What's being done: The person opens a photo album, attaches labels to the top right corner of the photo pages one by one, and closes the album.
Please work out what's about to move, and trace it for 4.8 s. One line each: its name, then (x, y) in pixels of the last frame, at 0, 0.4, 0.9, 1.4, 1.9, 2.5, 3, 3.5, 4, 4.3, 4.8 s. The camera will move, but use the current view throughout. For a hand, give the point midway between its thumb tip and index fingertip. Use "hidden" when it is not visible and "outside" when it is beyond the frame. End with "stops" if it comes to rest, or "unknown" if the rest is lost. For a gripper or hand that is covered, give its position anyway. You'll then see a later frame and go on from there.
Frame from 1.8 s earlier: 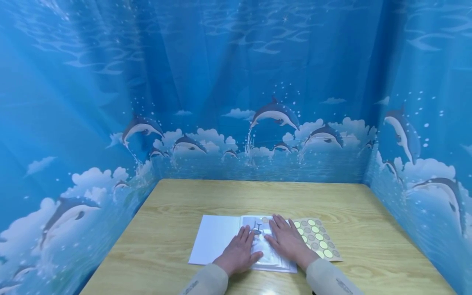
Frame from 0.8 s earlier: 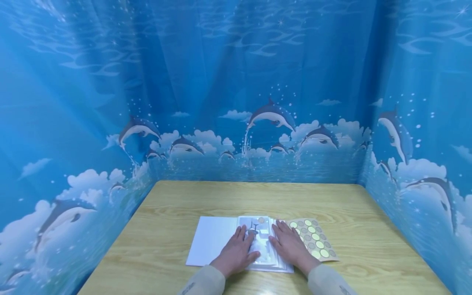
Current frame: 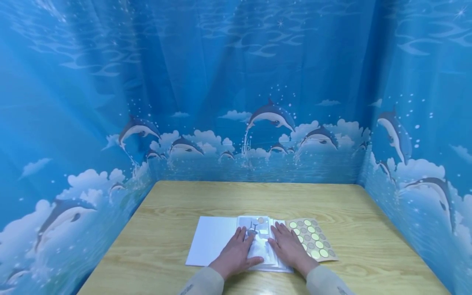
left hand: (257, 247) (258, 250) (256, 247) (256, 245) (258, 251) (254, 247) (245, 240) (232, 238) (222, 239) (216, 239) (207, 244)

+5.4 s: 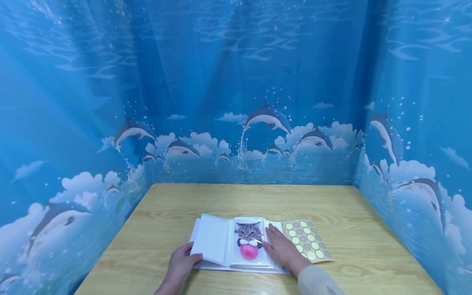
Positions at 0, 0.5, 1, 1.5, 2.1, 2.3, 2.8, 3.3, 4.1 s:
left hand: (197, 250) (192, 248) (194, 243) (212, 233) (242, 237) (245, 238) (251, 242) stops

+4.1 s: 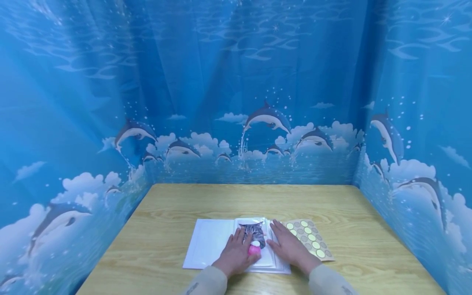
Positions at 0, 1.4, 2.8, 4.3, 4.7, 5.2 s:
sheet of round gold stickers: (308, 240) (308, 242) (305, 234) (297, 230) (294, 225) (293, 219)
right hand: (269, 232) (319, 251) (316, 244) (312, 237) (310, 227) (311, 224)

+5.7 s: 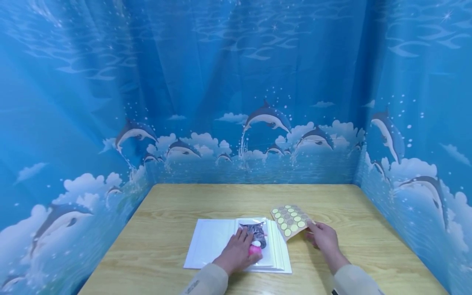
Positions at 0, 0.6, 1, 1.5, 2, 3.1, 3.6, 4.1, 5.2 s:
sheet of round gold stickers: (292, 221) (296, 213) (299, 212) (297, 210) (296, 208) (284, 204) (282, 209) (277, 211) (273, 217)
left hand: (256, 245) (256, 244) (256, 244) (260, 238) (270, 226) (273, 209) (276, 212) (276, 215) (278, 219)
right hand: (309, 223) (310, 219) (312, 218) (311, 215) (309, 214) (304, 217) (303, 219) (301, 213) (281, 222)

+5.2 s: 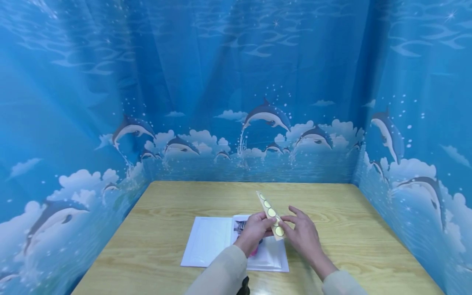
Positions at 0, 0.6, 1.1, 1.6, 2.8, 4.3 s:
sheet of round gold stickers: (271, 216) (272, 217) (272, 215) (272, 216) (278, 218) (294, 233)
small round sticker label: hidden hidden (281, 218) (283, 219) (290, 219) (303, 218)
left hand: (277, 218) (277, 219) (276, 218) (275, 219) (277, 224) (290, 235)
right hand: (280, 221) (280, 221) (281, 220) (284, 221) (289, 221) (303, 217)

